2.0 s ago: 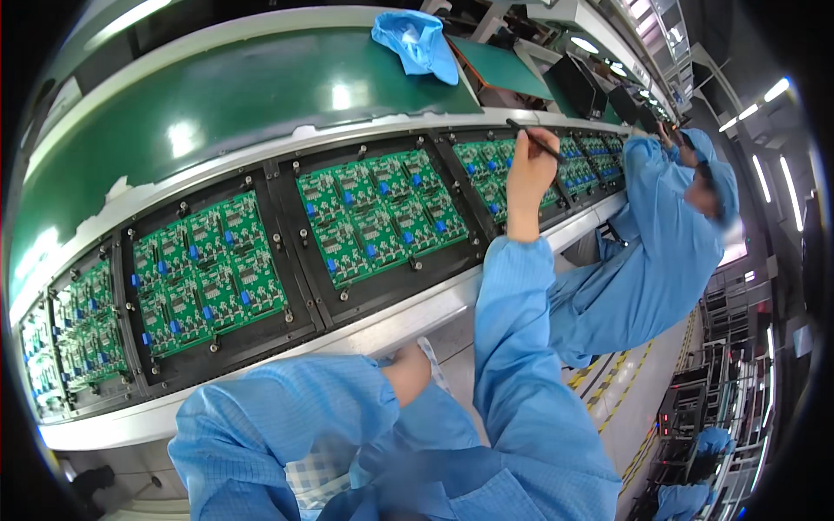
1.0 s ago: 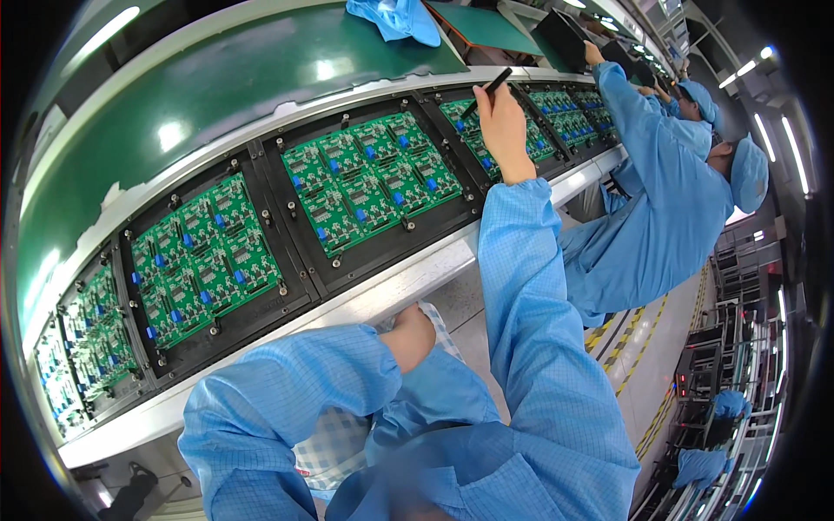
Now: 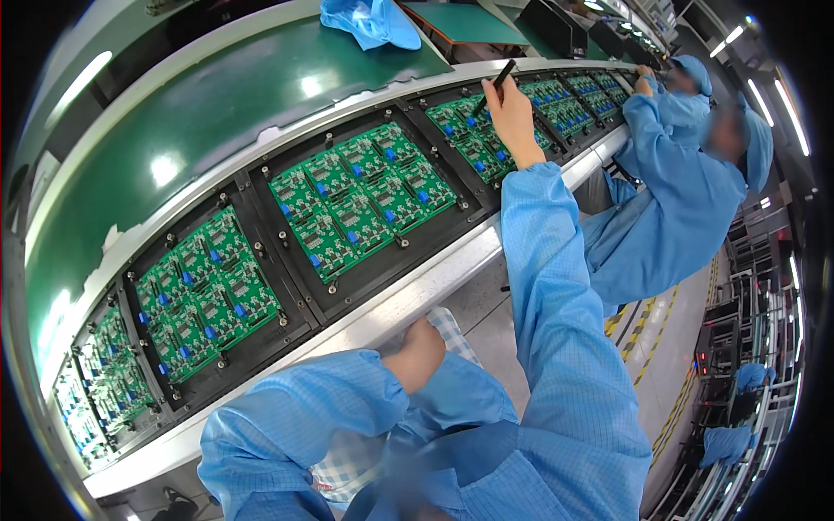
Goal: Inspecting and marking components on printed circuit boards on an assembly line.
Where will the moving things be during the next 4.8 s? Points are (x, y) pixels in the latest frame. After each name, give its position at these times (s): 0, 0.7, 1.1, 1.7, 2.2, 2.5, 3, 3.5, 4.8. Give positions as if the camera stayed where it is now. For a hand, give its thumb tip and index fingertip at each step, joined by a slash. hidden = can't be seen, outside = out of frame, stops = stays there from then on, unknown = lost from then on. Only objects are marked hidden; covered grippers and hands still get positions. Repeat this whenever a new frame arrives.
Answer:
black marker pen: (494, 87) (519, 85) (512, 85) (540, 91) (537, 95) (559, 95) (505, 124) (546, 119) (556, 121)
right hand: (488, 82)/(496, 83) (515, 78)/(520, 84) (508, 81)/(513, 85) (533, 86)/(539, 90) (532, 88)/(537, 92) (549, 86)/(548, 91) (496, 117)/(502, 121) (541, 108)/(540, 113) (552, 110)/(550, 114)

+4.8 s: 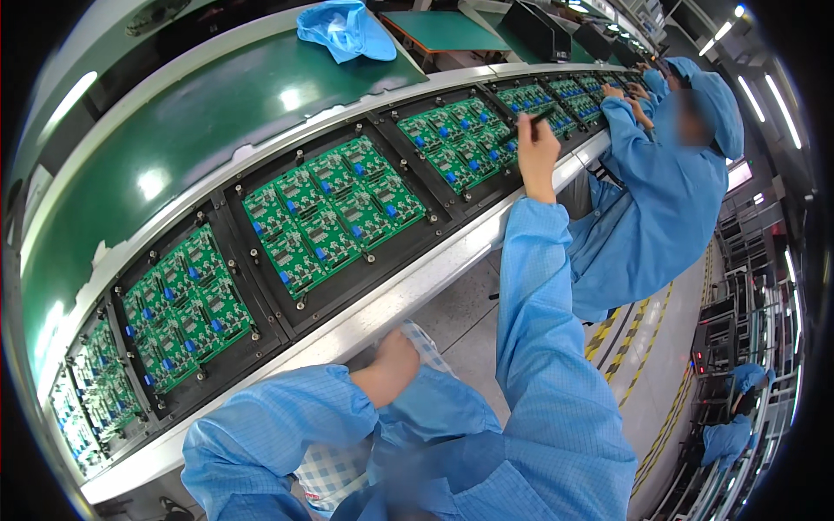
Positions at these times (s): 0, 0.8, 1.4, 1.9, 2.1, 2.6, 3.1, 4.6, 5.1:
black marker pen: (526, 126) (551, 123) (565, 122) (580, 145) (585, 193) hidden hidden outside (378, 471)
left hand: (402, 365)/(399, 359) (399, 361)/(397, 354) (400, 356)/(397, 351) (428, 364)/(423, 346) (451, 389)/(448, 369) (324, 451)/(314, 439) (333, 467)/(327, 456) (306, 433)/(304, 426) (298, 455)/(300, 449)
right hand: (522, 115)/(521, 120) (548, 114)/(544, 121) (553, 113)/(549, 127) (579, 128)/(578, 129) (592, 178)/(584, 170) unknown

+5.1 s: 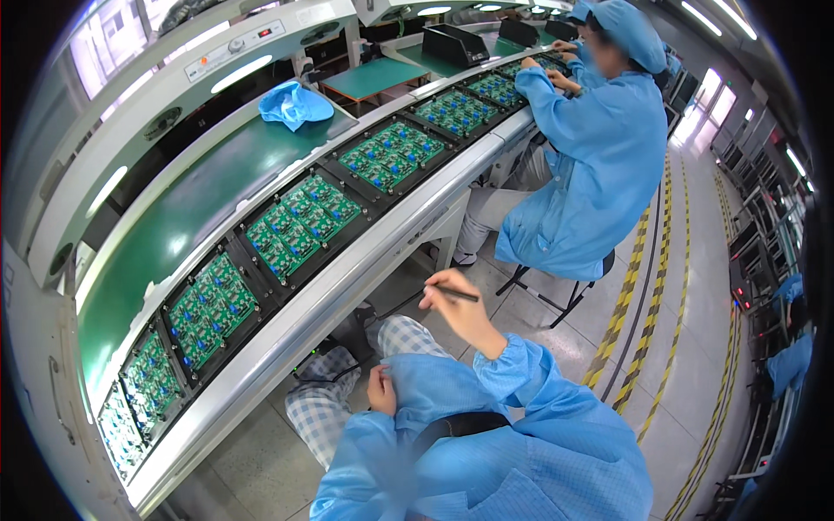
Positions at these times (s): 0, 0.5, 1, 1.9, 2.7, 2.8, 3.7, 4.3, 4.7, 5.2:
black marker pen: (452, 292) (468, 145) (441, 90) (452, 81) (460, 78) (475, 77) (475, 69) (475, 58) (481, 72) (475, 76)
left hand: (385, 377)/(386, 371) (435, 302)/(436, 299) (441, 274)/(442, 272) (436, 268)/(435, 267) (437, 259)/(437, 248) (439, 258)/(439, 247) (436, 267)/(433, 257) (440, 286)/(437, 279) (435, 273)/(435, 268) (433, 275)/(434, 267)
right hand: (430, 294)/(431, 285) (451, 137)/(450, 136) (434, 88)/(440, 89) (447, 81)/(454, 82) (456, 76)/(462, 81) (465, 74)/(470, 79) (461, 64)/(466, 66) (469, 57)/(473, 63) (474, 67)/(481, 72) (469, 71)/(475, 76)

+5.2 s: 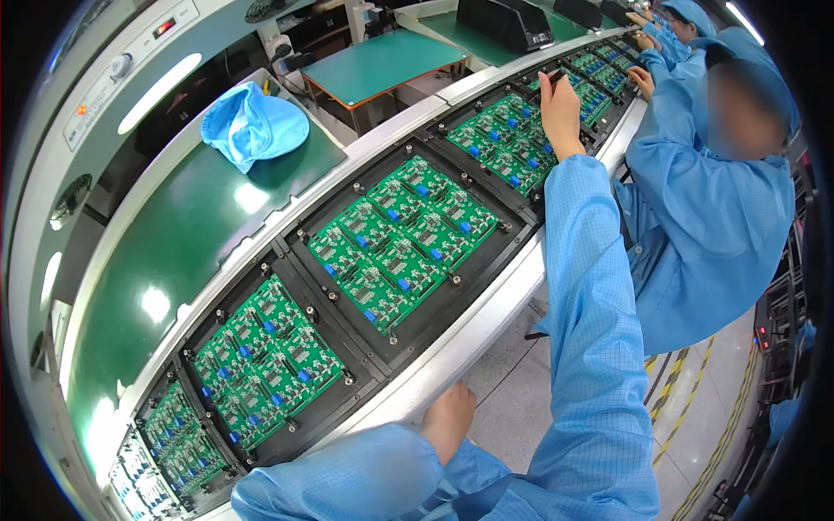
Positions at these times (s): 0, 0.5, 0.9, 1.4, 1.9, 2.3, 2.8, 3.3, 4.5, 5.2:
black marker pen: (549, 85) (588, 92) (586, 99) (571, 112) (574, 105) (546, 124) (552, 134) (529, 138) (472, 423) (436, 440)
left hand: (454, 408)/(458, 392) (456, 404)/(459, 389) (460, 406)/(462, 391) (463, 397)/(463, 388) (466, 396)/(465, 385) (465, 395)/(465, 382) (465, 397)/(465, 385) (467, 396)/(466, 387) outside (289, 491)/(265, 503)
right hand: (540, 76)/(548, 83) (584, 78)/(591, 93) (581, 87)/(592, 93) (569, 93)/(575, 108) (565, 93)/(572, 105) (542, 105)/(553, 118) (549, 112)/(553, 121) (527, 115)/(536, 123) (454, 417)/(456, 411) (419, 439)/(414, 434)

